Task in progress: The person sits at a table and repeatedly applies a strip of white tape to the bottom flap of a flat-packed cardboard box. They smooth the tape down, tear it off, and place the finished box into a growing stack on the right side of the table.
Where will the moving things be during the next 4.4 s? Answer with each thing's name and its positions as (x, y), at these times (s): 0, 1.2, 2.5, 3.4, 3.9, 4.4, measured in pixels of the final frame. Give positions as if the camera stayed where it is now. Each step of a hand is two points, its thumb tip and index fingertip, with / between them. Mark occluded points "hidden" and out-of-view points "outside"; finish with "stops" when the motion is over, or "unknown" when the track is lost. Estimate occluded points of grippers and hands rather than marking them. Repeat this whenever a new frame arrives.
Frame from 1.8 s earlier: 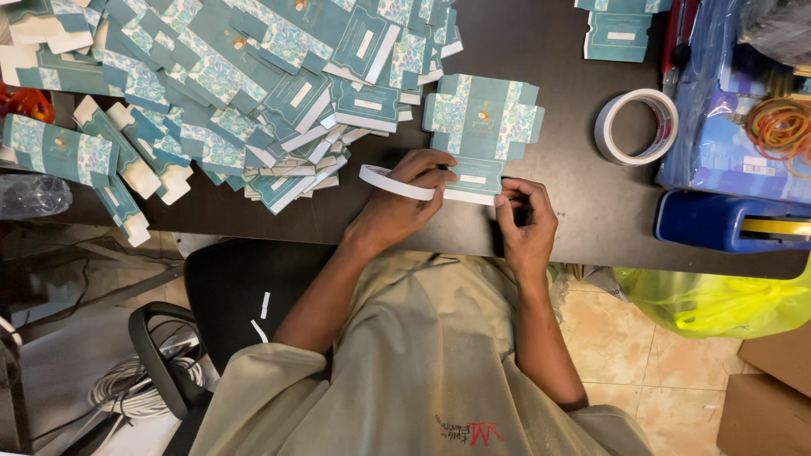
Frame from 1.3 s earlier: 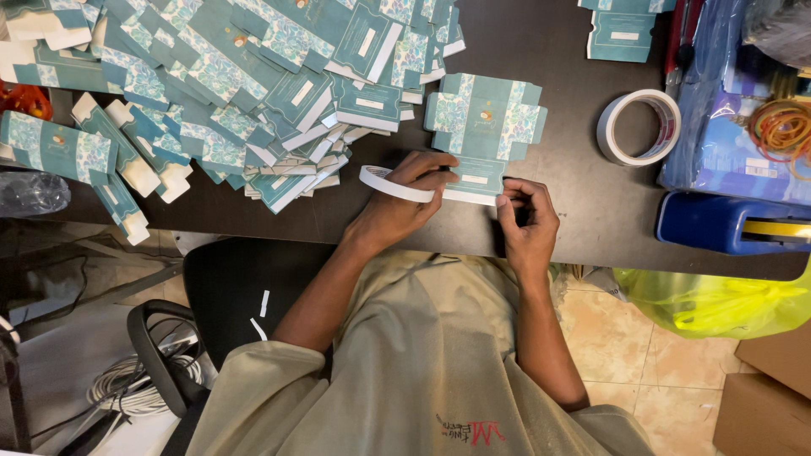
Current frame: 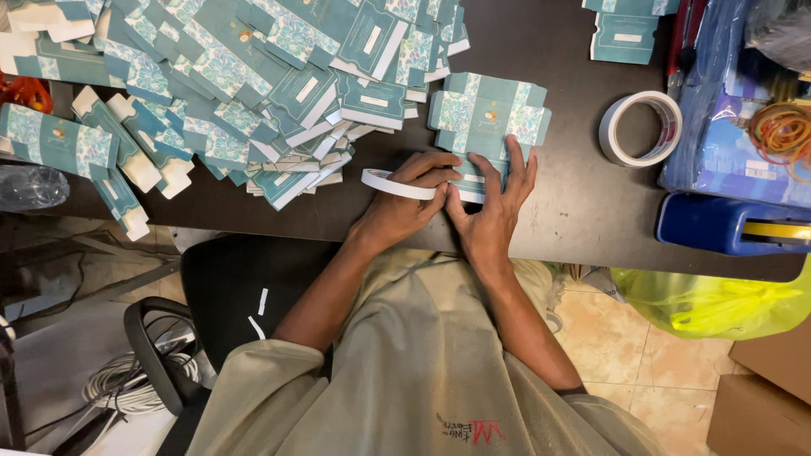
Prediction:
narrow white tape roll: (398, 184) (408, 207) (333, 177) (431, 226) (415, 226) (412, 213)
flat teal floral box: (488, 130) (487, 132) (364, 14) stops
left hand: (447, 182)/(460, 179) (465, 207)/(463, 186) (367, 114)/(372, 81) (496, 225)/(511, 198) (483, 225)/(483, 211) (468, 196)/(472, 186)
right hand: (450, 181)/(472, 153) (527, 187)/(508, 173) (541, 189)/(521, 177) (483, 222)/(485, 211) (504, 212)/(508, 204) (511, 200)/(514, 187)

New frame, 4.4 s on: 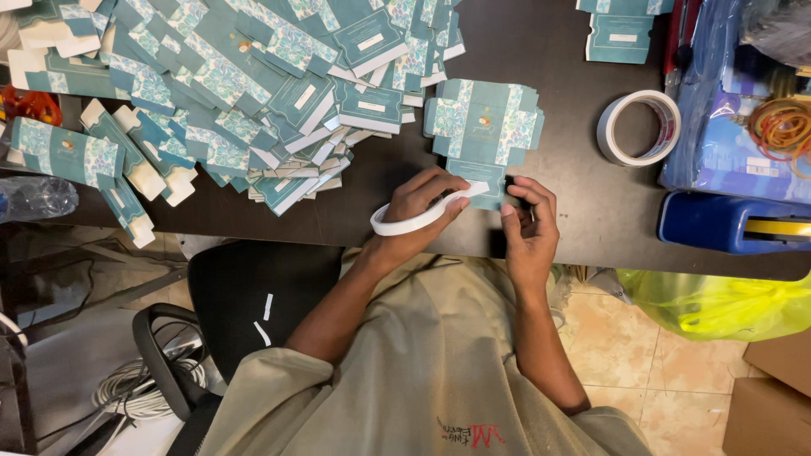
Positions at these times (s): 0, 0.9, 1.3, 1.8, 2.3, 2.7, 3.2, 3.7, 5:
narrow white tape roll: (409, 217) (419, 218) (428, 217) (430, 217) (430, 218) (429, 217) (397, 208) (395, 211) (396, 216)
left hand: (465, 199)/(468, 189) (480, 198)/(487, 188) (490, 203)/(487, 191) (491, 206)/(486, 196) (490, 206)/(486, 195) (489, 207)/(485, 196) (452, 188)/(458, 185) stops
right hand: (508, 202)/(512, 189) (496, 204)/(512, 181) (501, 204)/(512, 187) (500, 202)/(510, 190) (502, 203)/(510, 190) (506, 196)/(510, 190) (503, 195)/(509, 192) (501, 197)/(507, 194) (469, 190)/(498, 164)

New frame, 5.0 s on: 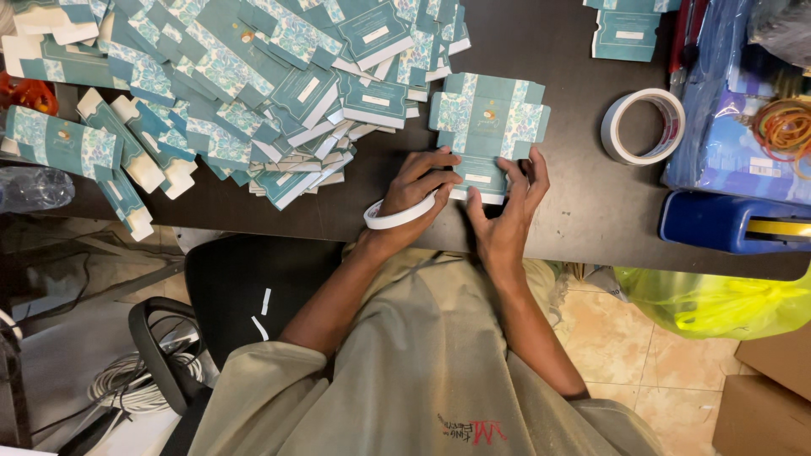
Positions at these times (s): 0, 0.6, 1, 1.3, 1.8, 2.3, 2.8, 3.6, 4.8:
left hand: (450, 182)/(461, 182) (451, 184)/(461, 183) (449, 183)/(460, 184) (447, 183)/(460, 184) (448, 186)/(459, 186) (442, 187)/(456, 187) (441, 190)/(457, 188) (427, 203)/(461, 187) (459, 196)/(453, 192)
right hand: (473, 186)/(502, 161) (476, 197)/(509, 167) (466, 191)/(499, 161) (461, 187)/(495, 156) (462, 191)/(493, 163) (452, 185)/(472, 165) (450, 185)/(472, 164) (449, 185)/(470, 165) (538, 193)/(521, 179)

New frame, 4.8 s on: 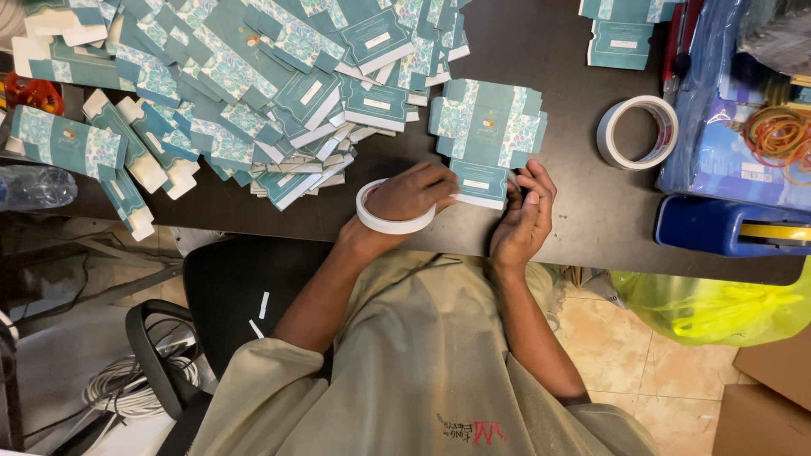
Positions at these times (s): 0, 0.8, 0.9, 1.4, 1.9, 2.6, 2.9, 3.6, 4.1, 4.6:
narrow white tape roll: (395, 206) (387, 216) (387, 216) (383, 214) (347, 218) (324, 203) (414, 222) (431, 207) (430, 209) (437, 204)
flat teal floral box: (487, 137) (484, 132) (484, 134) (506, 131) (398, 98) (373, 62) stops
left hand: (459, 197)/(453, 193) (451, 179)/(449, 180) (452, 178)/(445, 179) (449, 179)/(443, 180) (390, 159)/(399, 159) (362, 142)/(354, 109) (414, 201)/(451, 138) (484, 219)/(497, 215) (486, 210)/(480, 202) (485, 202)/(480, 195)
right hand: (536, 195)/(520, 181) (534, 193)/(519, 181) (534, 192)/(519, 180) (533, 191)/(520, 181) (532, 191)/(518, 181) (529, 195)/(522, 185) (444, 242)/(459, 211) (481, 221)/(480, 209) (506, 211)/(515, 193) (508, 205)/(512, 189)

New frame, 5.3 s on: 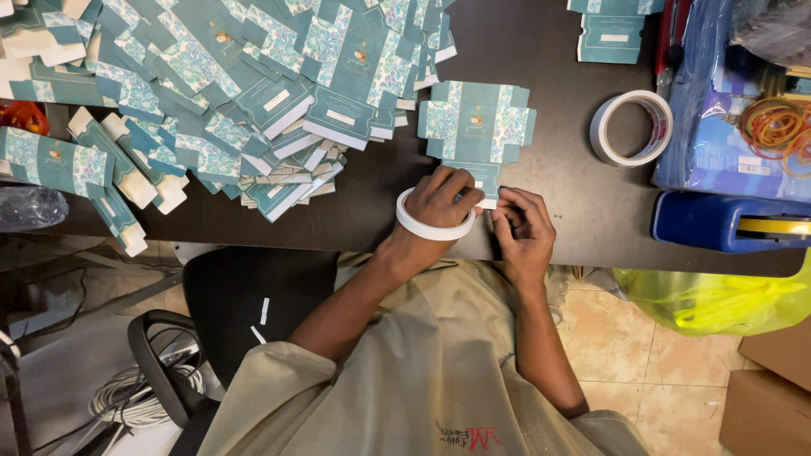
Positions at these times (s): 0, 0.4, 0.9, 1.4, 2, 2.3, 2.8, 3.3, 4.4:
narrow white tape roll: (435, 213) (437, 212) (433, 210) (391, 202) (389, 204) (390, 204) (390, 204) (387, 200) (393, 215)
left hand: (482, 203)/(473, 201) (482, 202)/(472, 202) (487, 214)/(477, 200) (446, 188)/(459, 186) (444, 188)/(459, 183) (445, 188)/(460, 183) (440, 192)/(457, 186) (433, 193)/(455, 186) (453, 206)/(460, 189)
right hand: (495, 209)/(504, 191) (504, 207)/(506, 192) (497, 196)/(503, 191) (496, 197)/(504, 193) (495, 198)/(503, 194) (495, 198)/(503, 194) (448, 189)/(460, 165) (442, 188)/(462, 165) (507, 191)/(500, 170)

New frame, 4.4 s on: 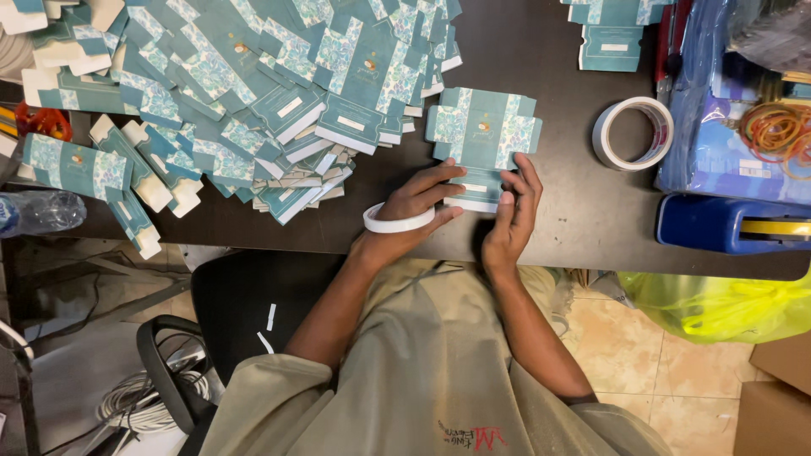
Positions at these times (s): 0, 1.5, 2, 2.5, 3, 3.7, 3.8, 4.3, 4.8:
narrow white tape roll: (399, 217) (307, 220) (384, 231) (423, 225) (416, 223) (421, 215) (421, 215) (421, 213) (415, 208)
flat teal floral box: (483, 142) (359, 49) (342, 55) stops
left hand: (458, 207)/(465, 191) (356, 134)/(357, 140) (408, 217)/(446, 150) (468, 225)/(487, 210) (472, 217)/(472, 204) (469, 206)/(465, 201) (469, 206)/(463, 201) (470, 207)/(460, 204) (475, 220)/(469, 193)
right hand: (510, 192)/(504, 173) (533, 195)/(518, 180) (450, 243)/(466, 212) (458, 225)/(458, 212) (497, 213)/(507, 200) (492, 212)/(507, 194) (492, 211)/(506, 194) (493, 210)/(502, 200) (492, 211)/(497, 206)

